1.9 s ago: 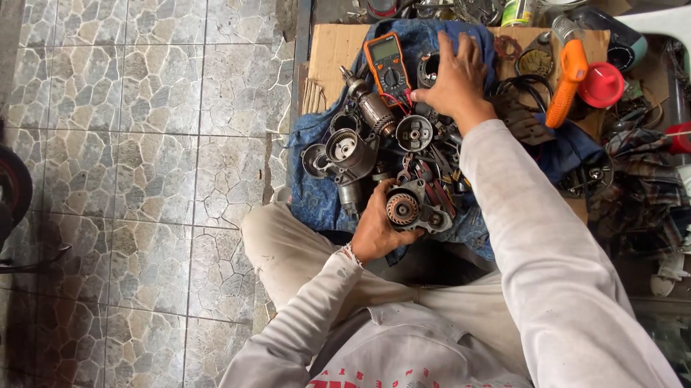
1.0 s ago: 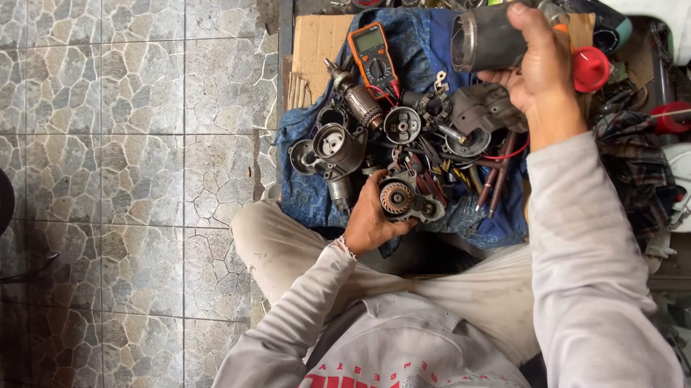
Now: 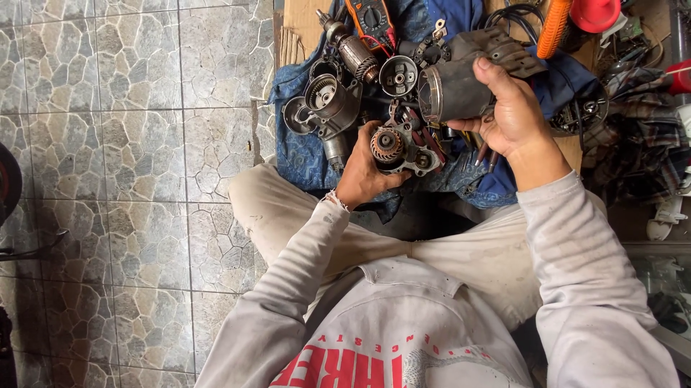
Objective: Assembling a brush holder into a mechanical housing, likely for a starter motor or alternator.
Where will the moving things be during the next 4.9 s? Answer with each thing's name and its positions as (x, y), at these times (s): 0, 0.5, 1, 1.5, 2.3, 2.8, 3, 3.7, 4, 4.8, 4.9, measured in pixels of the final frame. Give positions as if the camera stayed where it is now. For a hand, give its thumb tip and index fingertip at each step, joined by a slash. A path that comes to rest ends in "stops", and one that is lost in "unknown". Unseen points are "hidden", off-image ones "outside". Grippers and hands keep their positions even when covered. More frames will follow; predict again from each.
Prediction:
dark cylindrical motor yoke: (456, 91) (454, 94) (450, 99) (449, 98) outside (434, 4) (435, 5) (440, 4) stops
right hand: (486, 65)/(467, 68) (481, 67)/(459, 76) (472, 77)/(458, 82) (468, 80)/(456, 79) outside (429, 15)/outside (433, 17)/outside (449, 92)/(436, 69) (445, 141)/(442, 127) (425, 113)/(416, 111) (426, 113)/(418, 112)

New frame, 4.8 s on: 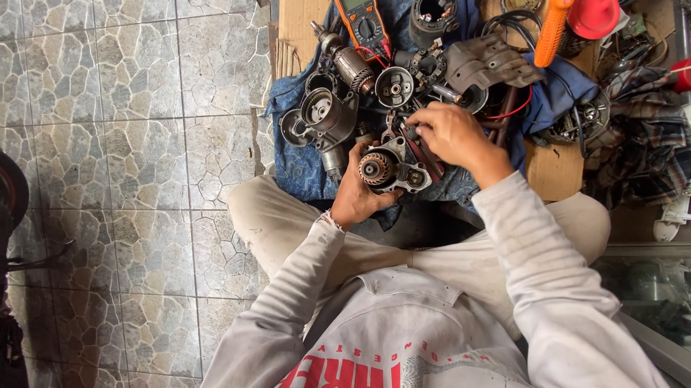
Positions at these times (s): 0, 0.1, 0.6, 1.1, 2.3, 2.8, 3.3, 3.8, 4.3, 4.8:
small dark insert piece: hidden hidden hidden (437, 154) (428, 158) (431, 157) (433, 156) (430, 156) (423, 164) (424, 159)
right hand: (420, 127)/(411, 125) (421, 128)/(413, 126) (447, 167)/(445, 155) (446, 156)/(442, 148) (435, 152)/(437, 156) (443, 155)/(440, 138) (440, 167)/(433, 141) (436, 170)/(430, 144) (432, 166)/(429, 147) (431, 161)/(432, 145)

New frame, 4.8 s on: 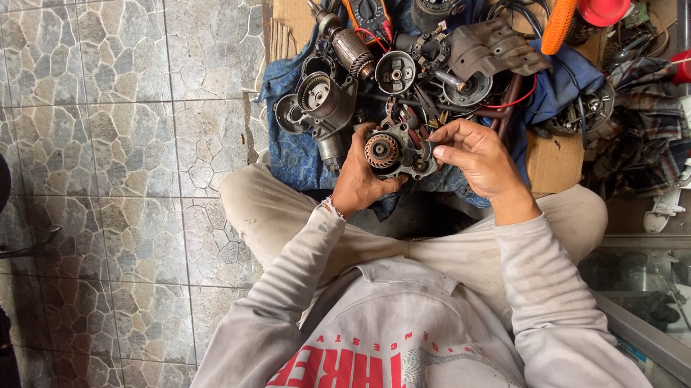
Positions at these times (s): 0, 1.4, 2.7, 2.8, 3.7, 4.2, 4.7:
dark cylindrical motor yoke: (435, 11) (435, 11) outside outside outside (443, 35) (423, 74)
small dark insert piece: (428, 150) (443, 140) hidden hidden hidden hidden hidden
right hand: (435, 152)/(435, 136) (450, 141)/(445, 132) (414, 18)/outside (414, 21)/outside outside (462, 12)/outside (439, 66)/(449, 35)

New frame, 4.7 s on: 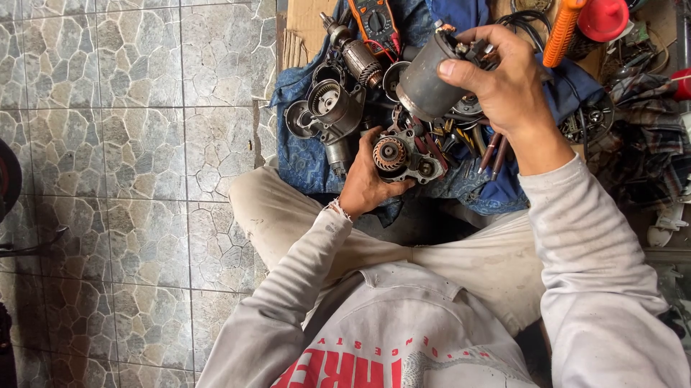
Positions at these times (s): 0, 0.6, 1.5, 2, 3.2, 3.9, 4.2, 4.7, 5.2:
dark cylindrical motor yoke: (434, 78) (435, 98) outside (426, 10) stops
silver starter nose housing: (410, 162) (412, 161) (412, 159) (411, 155) (400, 164) (399, 160) (409, 162) (406, 135) (402, 157)
armature with pinion drive and fork: (390, 153) (392, 151) (393, 150) (392, 151) (397, 149) (420, 157) (447, 137) (497, 95) (479, 66)
left hand: (409, 187)/(379, 128) (411, 186)/(378, 131) (411, 182)/(379, 127) (409, 181)/(378, 127) (418, 182)/(380, 127) (422, 190)/(395, 131) (431, 183)/(394, 127) (422, 153)/(380, 115) (409, 177)/(372, 132)
right hand: (448, 71)/(459, 42) (446, 99)/(457, 67) (429, 4)/outside (423, 27)/outside (392, 183)/(397, 122) (399, 177)/(416, 139) (432, 150)/(450, 120) (501, 87)/(513, 80) (481, 53)/(486, 41)

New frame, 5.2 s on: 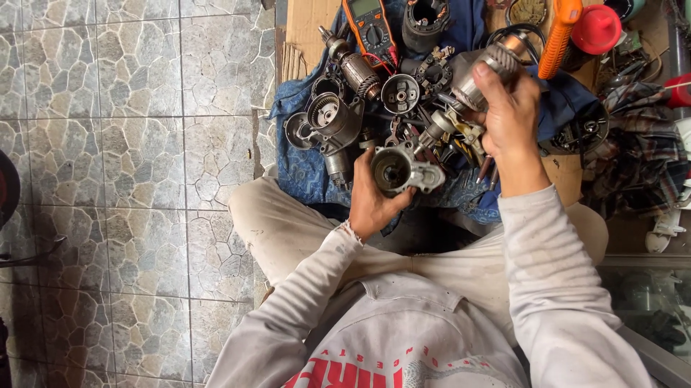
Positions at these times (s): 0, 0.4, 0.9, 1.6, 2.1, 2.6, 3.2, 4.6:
silver starter nose housing: (402, 171) (372, 198) (326, 192) (346, 183) (335, 183) (330, 182) (400, 145) (414, 110)
armature with pinion drive and fork: (477, 84) (409, 117) (397, 141) (392, 147) (383, 132) (381, 135) (379, 146) (379, 146)
left hand: (409, 191)/(372, 146) (390, 220)/(346, 173) (344, 208)/(300, 174) (359, 198)/(321, 168) (345, 193)/(308, 166) (338, 191)/(304, 167) (388, 149)/(368, 133) (356, 136)/(306, 102)
right hand: (478, 73)/(483, 61) (393, 126)/(408, 106) (386, 155)/(407, 139) (384, 161)/(400, 134) (376, 146)/(391, 113) (374, 151)/(389, 117) (375, 188)/(411, 128) (409, 136)/(431, 99)

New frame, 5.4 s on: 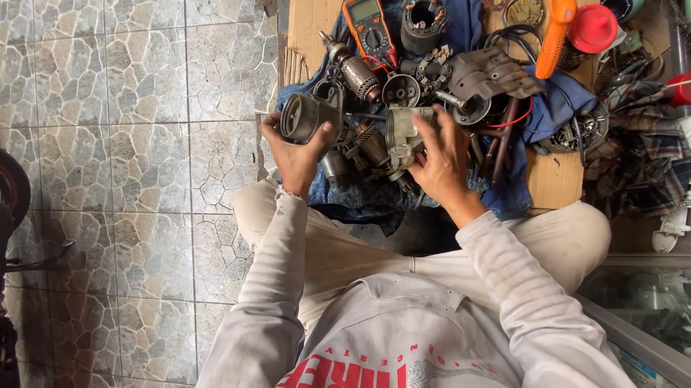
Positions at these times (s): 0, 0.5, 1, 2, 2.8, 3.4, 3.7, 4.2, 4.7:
silver starter nose housing: (410, 135) (409, 138) (411, 131) (381, 16) outside (475, 5) stops
grey housing with internal ring gear: (310, 120) (298, 141) (330, 140) (339, 164) (342, 162) (353, 162) (361, 158) (378, 153) (407, 161)
left hand: (328, 124)/(278, 113) (302, 140)/(271, 140) (345, 152)/(295, 128) (359, 176)/(308, 152) (359, 175)/(315, 149) (371, 178)/(325, 149) (380, 177)/(333, 144) (402, 179)/(357, 134) (423, 192)/(390, 137)
right hand: (406, 153)/(411, 113) (417, 166)/(400, 130) (400, 150)/(404, 165) (376, 57)/(382, 65) (480, 28)/(494, 29) (476, 36)/(504, 17) (474, 36)/(509, 1) (399, 196)/(396, 128) (397, 187)/(413, 132)

